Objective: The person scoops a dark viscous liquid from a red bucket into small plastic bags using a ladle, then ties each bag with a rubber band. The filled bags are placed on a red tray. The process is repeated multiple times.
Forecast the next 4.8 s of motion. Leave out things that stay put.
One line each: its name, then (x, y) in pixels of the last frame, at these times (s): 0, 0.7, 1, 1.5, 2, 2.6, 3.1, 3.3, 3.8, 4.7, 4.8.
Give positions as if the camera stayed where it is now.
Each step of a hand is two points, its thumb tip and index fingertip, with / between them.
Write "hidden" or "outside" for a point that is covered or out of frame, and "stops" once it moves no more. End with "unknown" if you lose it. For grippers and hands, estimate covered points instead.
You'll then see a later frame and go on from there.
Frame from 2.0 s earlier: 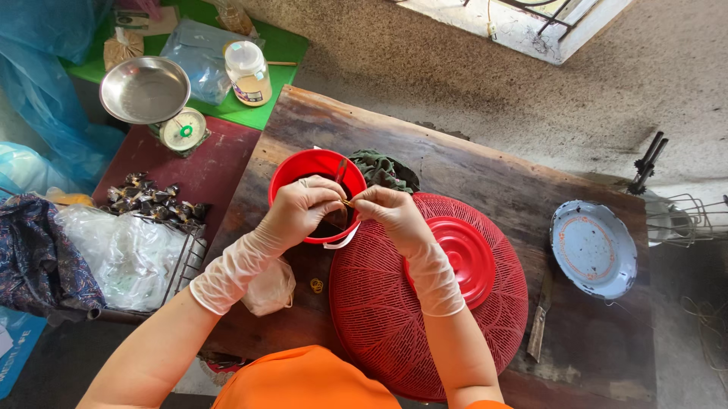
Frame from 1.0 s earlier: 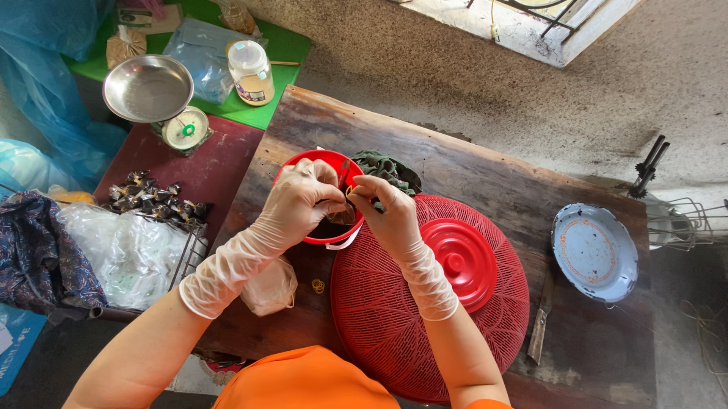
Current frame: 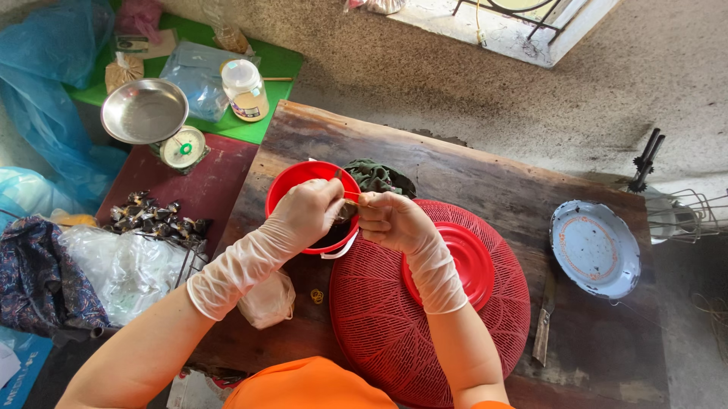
small plastic bag of dark liquid: (345, 212) (360, 185) (391, 185) (359, 233) (355, 210) (333, 190) (329, 184) (328, 182) (323, 175) (303, 196) (306, 196)
yellow rubber band: (351, 198) (360, 183) (372, 186) (364, 192) (356, 198) (338, 188) hidden hidden hidden (326, 196) (327, 192)
left hand: (342, 201)/(334, 197) (353, 168)/(344, 171) (373, 164)/(369, 166) (364, 225)/(361, 219) (351, 196)/(350, 189) (327, 184)/(328, 189) (321, 189)/(333, 187) (327, 192)/(338, 188) (326, 188)/(337, 185) (319, 192)/(317, 194) (323, 193)/(318, 196)
right hand: (372, 199)/(370, 204) (379, 190)/(365, 192) (370, 210)/(365, 217) (364, 219)/(360, 214) (363, 199)/(359, 200) (364, 188)/(351, 190) (329, 213)/(325, 200) (341, 206)/(340, 198) (340, 197)/(343, 191) (346, 204)/(327, 189) (339, 194)/(331, 178)

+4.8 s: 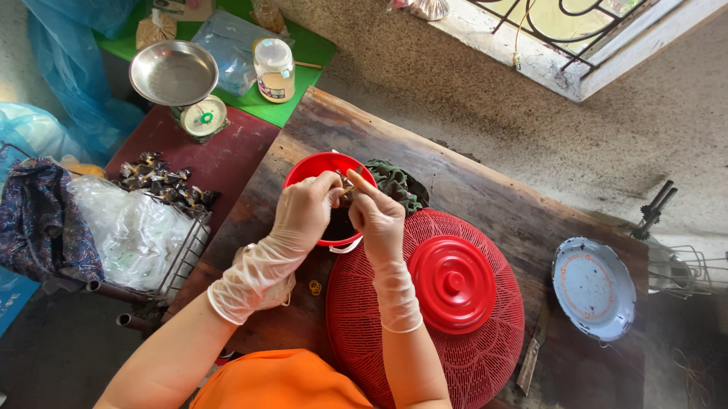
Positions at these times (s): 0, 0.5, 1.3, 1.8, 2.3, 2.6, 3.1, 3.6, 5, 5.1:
small plastic bag of dark liquid: (344, 193) (334, 181) (306, 187) (243, 166) (253, 188) (237, 189) stops
small clear plastic bag: hidden hidden hidden hidden hidden hidden hidden hidden (242, 247) (237, 232)
yellow rubber band: (346, 187) (338, 187) (327, 188) (280, 179) (273, 200) hidden hidden hidden hidden hidden
left hand: (341, 188)/(336, 190) (332, 194)/(330, 177) (330, 205)/(335, 171) (278, 193)/(285, 173) (277, 210)/(267, 202) (257, 194)/(259, 198) (229, 223)/(226, 231) (221, 223)/(221, 233) (208, 204)/(202, 208) (226, 215)/(214, 218)
right hand: (357, 192)/(352, 174) (338, 202)/(337, 191) (344, 191)/(338, 182) (319, 203)/(311, 201) (337, 205)/(330, 204) (314, 222)/(308, 221) (249, 262)/(257, 259) (253, 260)/(254, 254) (243, 237)/(244, 231) (245, 227)/(247, 222)

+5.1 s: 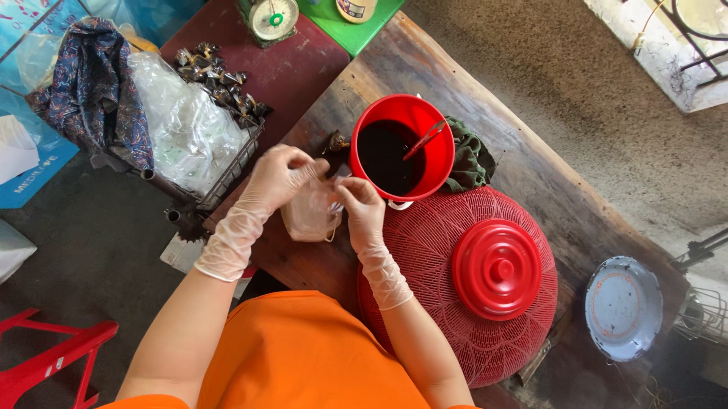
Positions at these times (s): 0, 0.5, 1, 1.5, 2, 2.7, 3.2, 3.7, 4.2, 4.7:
small clear plastic bag: (330, 191) (342, 186) (345, 179) (357, 177) (367, 195) (385, 194) (379, 146) (373, 157) (391, 140) (390, 148)
left hand: (324, 171)/(308, 170) (332, 187)/(334, 177) (350, 164)/(351, 181) (378, 140)/(378, 131) (375, 151)/(372, 153) (373, 149)/(375, 156) (377, 146)/(363, 149) (367, 144)/(370, 131) (384, 140)/(389, 134) (373, 150)/(379, 144)
right hand: (339, 187)/(340, 182) (352, 178)/(355, 160) (367, 149)/(368, 167) (380, 156)/(386, 146) (390, 168)/(389, 163) (394, 162)/(391, 161) (379, 153)/(381, 136) (387, 153)/(381, 145) (391, 138)/(411, 128) (406, 166)/(419, 125)

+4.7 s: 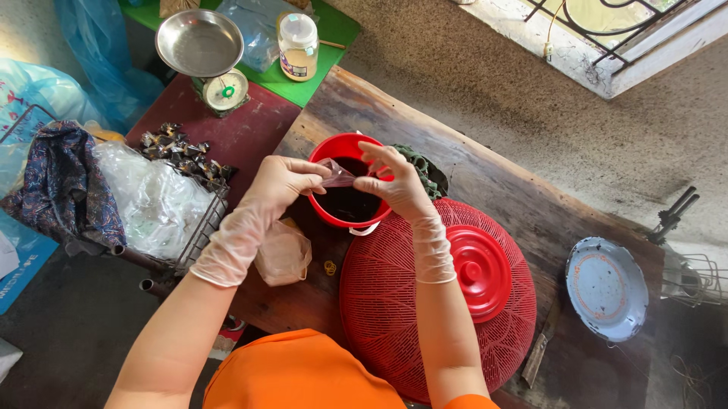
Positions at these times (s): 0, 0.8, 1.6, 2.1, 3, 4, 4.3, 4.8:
small clear plastic bag: (338, 174) (299, 169) (308, 170) (309, 167) (311, 168) (345, 180) (345, 178) (348, 174)
metal ladle: hidden (368, 173) (351, 182) (364, 197) (377, 190) (392, 175) (388, 175) (379, 182)
left hand: (323, 178)/(329, 172) (289, 161)/(291, 156) (310, 170)/(306, 165) (311, 174)/(311, 164) (314, 175)/(316, 163) (344, 190)/(343, 177) (344, 188)/(343, 176) (345, 184)/(344, 167)
right hand: (355, 187)/(359, 149) (373, 167)/(384, 142) (358, 188)/(364, 190) (373, 199)/(378, 203) (422, 191)/(416, 185) (435, 196)/(433, 182) (419, 215)/(423, 198) (403, 234)/(405, 223)

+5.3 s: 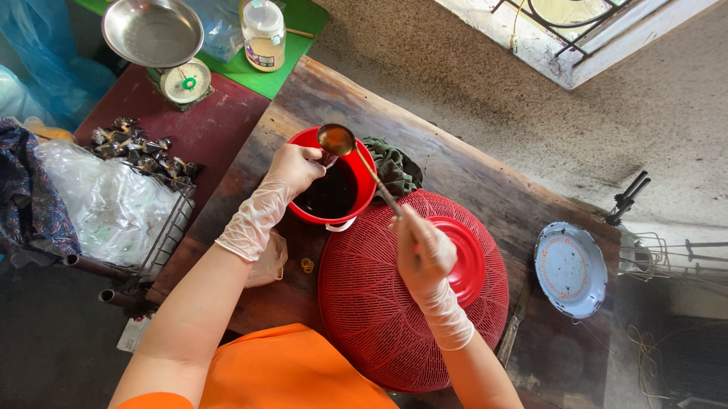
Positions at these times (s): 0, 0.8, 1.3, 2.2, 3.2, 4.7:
small clear plastic bag: (326, 160) (324, 162) (326, 176) (331, 184) (327, 189) (337, 186)
metal ladle: (366, 166) (359, 187) (370, 195) stops
left hand: (320, 172)/(324, 158) (315, 163)/(320, 158) (311, 160)/(314, 159) (322, 168)/(319, 165) (311, 179)/(312, 169) (346, 169)/(342, 160)
right hand: (402, 219)/(408, 205) (363, 179)/(363, 173) (342, 175)/(340, 177) (339, 178)/(345, 178) (341, 176)/(341, 178) (348, 175)/(351, 162)

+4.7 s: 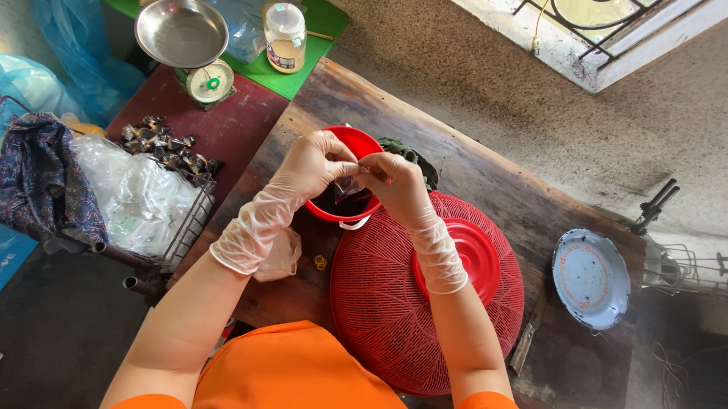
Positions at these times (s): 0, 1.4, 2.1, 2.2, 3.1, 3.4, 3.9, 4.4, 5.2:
small clear plastic bag: (347, 187) (341, 172) (373, 165) (371, 171) (339, 175) (332, 194) (358, 191) (338, 198) (340, 199)
left hand: (357, 171)/(352, 163) (352, 155)/(349, 151) (373, 149)/(376, 148) (374, 153)/(374, 155) (355, 152)/(360, 144) (356, 188)/(358, 162) (358, 177)/(353, 178) (355, 188)/(352, 185) (349, 184)/(350, 179)
right hand: (358, 177)/(361, 164) (357, 149)/(361, 135) (396, 150)/(373, 147) (385, 139)/(361, 152) (366, 175)/(366, 159) (365, 178)/(353, 167) (369, 177)/(367, 183) (366, 186)/(360, 178) (366, 180)/(362, 168)

